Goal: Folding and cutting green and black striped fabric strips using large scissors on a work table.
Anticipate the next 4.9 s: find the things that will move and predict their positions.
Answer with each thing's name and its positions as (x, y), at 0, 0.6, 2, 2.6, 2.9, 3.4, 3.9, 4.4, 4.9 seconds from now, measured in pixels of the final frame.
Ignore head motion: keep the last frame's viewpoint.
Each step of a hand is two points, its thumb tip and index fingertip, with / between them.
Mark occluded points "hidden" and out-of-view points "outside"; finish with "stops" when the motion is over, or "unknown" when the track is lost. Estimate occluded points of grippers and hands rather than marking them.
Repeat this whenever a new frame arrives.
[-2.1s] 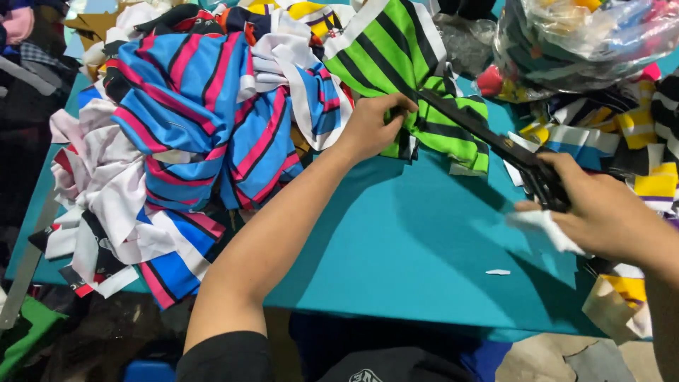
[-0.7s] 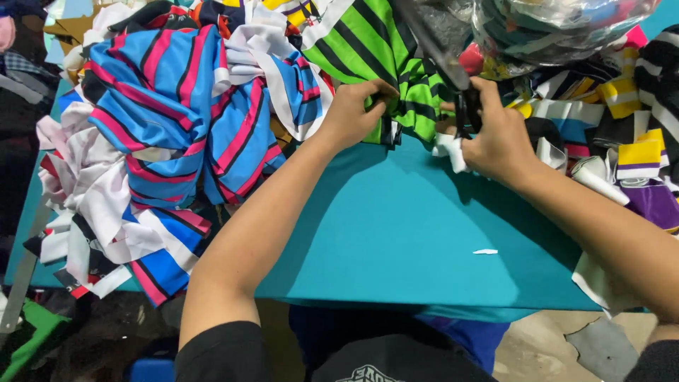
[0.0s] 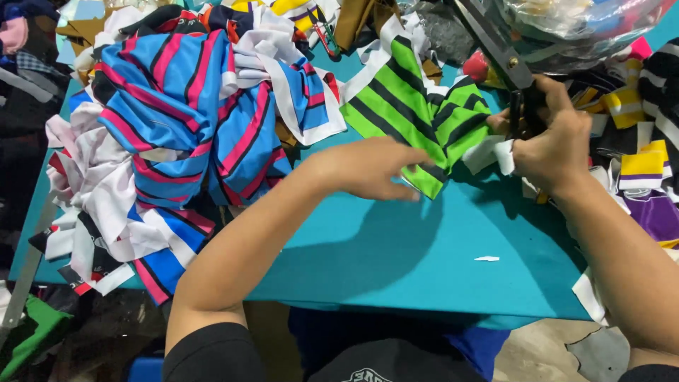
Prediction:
green and black striped fabric: (416, 119) (432, 124) (431, 124) (434, 107) (428, 106) (421, 98) (411, 102) stops
large black scissors: (513, 70) (490, 73) (513, 70) (557, 63) (494, 83) (496, 71) (487, 81) (481, 81) (481, 81)
small white cloth scrap: (492, 155) (483, 155) (492, 152) (507, 136) (481, 161) (481, 151) (476, 151) stops
left hand: (416, 203)/(434, 166) (396, 81)/(426, 62) (367, 98)/(382, 107) (393, 108)/(378, 98) (413, 98)/(396, 105) (448, 146)/(416, 164) (375, 89)/(368, 83) (387, 97)/(371, 108) (395, 88)/(382, 101)
right hand: (491, 127)/(523, 82) (478, 132)/(507, 88) (497, 117)/(532, 78) (526, 91)/(570, 71) (480, 143)/(504, 94) (469, 123)/(503, 92) (467, 129)/(496, 88) (476, 132)/(505, 95) (477, 132)/(503, 93)

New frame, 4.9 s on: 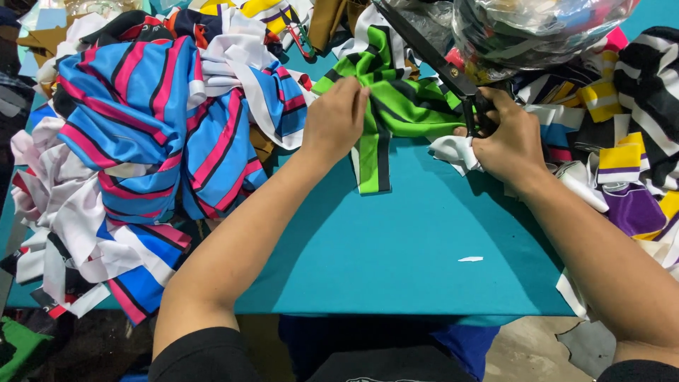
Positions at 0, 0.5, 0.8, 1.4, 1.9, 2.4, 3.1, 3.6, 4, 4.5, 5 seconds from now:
green and black striped fabric: (386, 101) (390, 100) (395, 100) (393, 102) (399, 98) (402, 108) (394, 104) (406, 104) (398, 102) (404, 102) (404, 104)
large black scissors: (457, 79) (462, 76) (466, 70) (472, 69) (475, 69) (452, 98) (455, 90) (437, 110) (442, 101) (463, 188) (436, 176)
small white cloth scrap: (454, 152) (456, 151) (457, 148) (460, 148) (473, 156) (484, 170) (463, 157) (451, 187) (484, 169) (537, 253) (497, 234)
left hand: (369, 89)/(358, 103) (366, 98)/(383, 78) (389, 117)/(412, 112) (375, 107)/(398, 76) (377, 100)/(387, 86) (396, 124)/(409, 97) (377, 125)/(404, 129) (385, 116)/(404, 104) (385, 112)/(390, 88) (379, 106)/(376, 74) (379, 106)/(377, 72)
right hand: (456, 130)/(481, 90) (456, 130)/(483, 88) (463, 121)/(486, 86) (467, 125)/(497, 79) (458, 146)/(491, 88) (475, 184)/(467, 117) (445, 157)/(458, 81) (432, 174)/(441, 114) (456, 166)/(444, 120) (498, 242)/(466, 216) (460, 223)/(431, 199)

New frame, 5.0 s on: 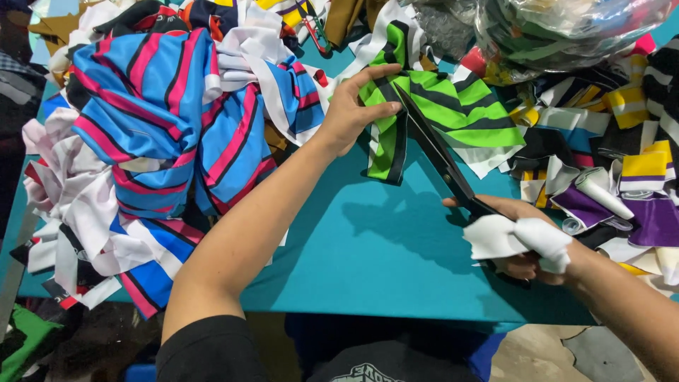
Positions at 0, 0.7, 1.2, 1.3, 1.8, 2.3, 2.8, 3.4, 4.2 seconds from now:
large black scissors: (454, 178) (433, 156) (430, 157) (429, 155) (428, 159) (429, 162) stops
small white cloth scrap: (517, 240) (488, 208) (491, 211) (489, 212) (483, 215) (477, 221) stops
left hand: (399, 105)/(398, 70) (390, 103)/(382, 55) (404, 111)/(392, 55) (403, 114)/(391, 55) (404, 117)/(390, 53) (404, 120)/(388, 59) (403, 114)/(388, 56) (397, 106)/(389, 59) (407, 113)/(391, 55)
right hand: (479, 227)/(448, 201) (457, 193)/(424, 180) (424, 172)/(464, 237) (423, 175)/(466, 238) (441, 170)/(420, 222) (451, 207)/(424, 184) (449, 207)/(422, 187) (455, 209)/(427, 189) (458, 214)/(427, 185)

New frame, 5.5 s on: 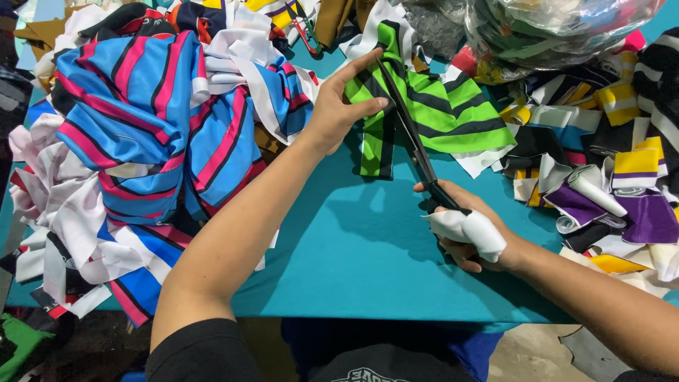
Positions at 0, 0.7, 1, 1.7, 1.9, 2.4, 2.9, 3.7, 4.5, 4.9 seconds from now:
left hand: (386, 102)/(379, 53) (385, 102)/(383, 60) (388, 112)/(384, 60) (394, 120)/(380, 54) (395, 120)/(380, 52) (362, 70)/(368, 51) (391, 108)/(380, 52) (392, 116)/(381, 53) stops

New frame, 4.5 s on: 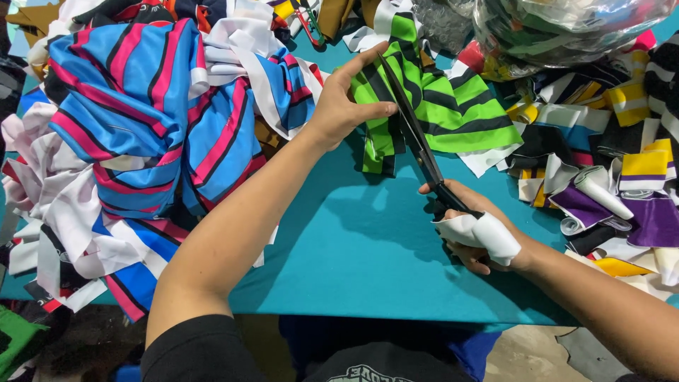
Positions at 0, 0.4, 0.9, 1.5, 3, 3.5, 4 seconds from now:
left hand: (396, 107)/(387, 48) (398, 110)/(387, 46) (382, 91)/(382, 48) (393, 107)/(388, 49) (403, 116)/(386, 47) (404, 117)/(385, 45) (386, 91)/(383, 48)

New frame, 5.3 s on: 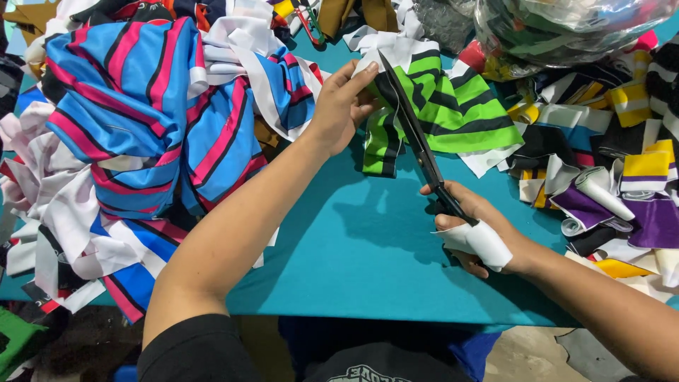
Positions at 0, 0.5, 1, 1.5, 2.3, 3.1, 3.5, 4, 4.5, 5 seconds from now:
green and black striped fabric: (428, 105) (433, 108) (435, 110) (435, 110) (439, 117) (448, 119) (437, 116) stops
large black scissors: (428, 163) (430, 162) (432, 163) (432, 165) (432, 165) (469, 132) (465, 136) stops
small white cloth scrap: (475, 241) (478, 244) (479, 244) (471, 248) (469, 248) (496, 210) (497, 214) (494, 212) (491, 225) (491, 225)
left hand: (374, 69)/(376, 68) (388, 81)/(395, 75) (393, 79)/(408, 83) (389, 77)/(408, 74) (405, 81)/(418, 78) (431, 150)/(397, 147) (430, 153)/(404, 151) (429, 154)/(407, 153) (429, 152)/(405, 151) (432, 158)/(410, 153)
right hand: (441, 219)/(421, 194) (443, 221)/(423, 189) (449, 221)/(426, 192) (436, 220)/(423, 196) (431, 217)/(417, 198) (469, 194)/(493, 126) (493, 205)/(494, 144) (466, 223)/(501, 204) (466, 251)/(447, 216) (486, 166)/(487, 142)

